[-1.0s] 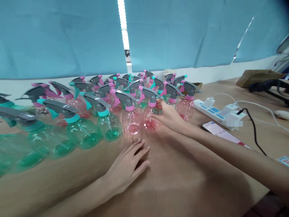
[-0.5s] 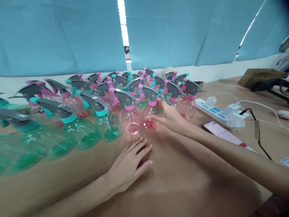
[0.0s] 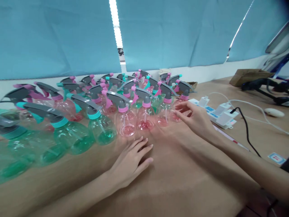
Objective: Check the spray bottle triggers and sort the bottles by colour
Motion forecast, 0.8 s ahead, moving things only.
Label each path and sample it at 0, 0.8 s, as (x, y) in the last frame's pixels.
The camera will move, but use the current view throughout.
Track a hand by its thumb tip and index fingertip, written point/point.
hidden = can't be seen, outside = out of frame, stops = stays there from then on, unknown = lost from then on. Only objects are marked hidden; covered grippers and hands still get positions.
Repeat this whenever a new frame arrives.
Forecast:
pink spray bottle with grey head: (166, 107) (172, 110)
left hand: (152, 159)/(153, 147) (159, 143)/(160, 136)
right hand: (173, 112)/(175, 109) (164, 112)/(170, 107)

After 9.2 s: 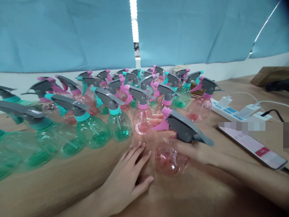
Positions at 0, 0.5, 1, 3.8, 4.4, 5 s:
pink spray bottle with grey head: hidden hidden (175, 146) (168, 141) stops

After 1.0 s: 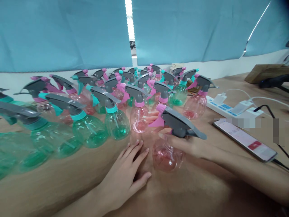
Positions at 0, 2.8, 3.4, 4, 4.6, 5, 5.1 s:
pink spray bottle with grey head: (171, 142) (164, 138) stops
right hand: (163, 134)/(167, 140) (154, 132)/(149, 133) (150, 132)/(150, 136) (150, 132)/(153, 137) (153, 134)/(160, 141) (151, 127)/(161, 129) unknown

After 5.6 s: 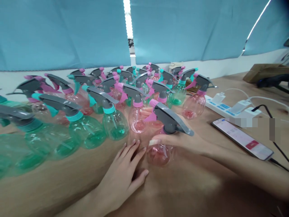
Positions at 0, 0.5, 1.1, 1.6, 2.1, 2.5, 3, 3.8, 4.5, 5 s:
pink spray bottle with grey head: (164, 137) (165, 141) (197, 123) (182, 104) (179, 100) (181, 103) stops
pink spray bottle with grey head: (198, 98) (198, 98) (198, 98) (198, 98) (198, 98) (198, 98) (203, 101) (161, 156) (133, 162) (135, 160)
left hand: (145, 170)/(146, 151) (148, 167)/(147, 149) (172, 159)/(170, 143) (181, 151)/(178, 136) (181, 148)/(179, 134) (181, 147)/(179, 134) (180, 146)/(182, 136) (167, 179)/(158, 140) (135, 189)/(131, 149) (134, 184)/(132, 151)
right hand: (149, 138)/(163, 136) (160, 156)/(158, 134) (192, 134)/(200, 126) (179, 109)/(182, 99) (175, 106)/(177, 97) (205, 99)/(208, 101) (198, 104)/(200, 98) (156, 175)/(152, 138) (116, 151)/(117, 151) (117, 144)/(138, 148)

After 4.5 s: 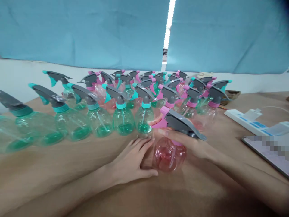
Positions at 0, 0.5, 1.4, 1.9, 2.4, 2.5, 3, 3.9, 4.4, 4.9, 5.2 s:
left hand: (158, 176)/(156, 141) (157, 171)/(156, 143) (156, 168)/(158, 142) stops
right hand: (161, 132)/(162, 132) (166, 126)/(180, 134) (164, 131)/(159, 121) (163, 130)/(159, 122) (163, 131)/(160, 133) (163, 130)/(165, 138) (163, 131)/(167, 138) (166, 130)/(168, 133) (161, 140)/(164, 145) (161, 137)/(163, 139) (162, 138)/(160, 138)

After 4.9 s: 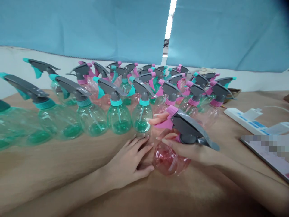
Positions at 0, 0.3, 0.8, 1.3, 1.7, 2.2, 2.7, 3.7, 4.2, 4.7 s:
right hand: (160, 139)/(162, 142) (161, 140)/(159, 140) (167, 140)/(169, 141) (168, 140)/(168, 144) (176, 144)/(185, 147) (168, 141)/(173, 141) (165, 140)/(171, 139) (167, 140)/(171, 142) (172, 143)/(170, 147) (171, 141)/(172, 146)

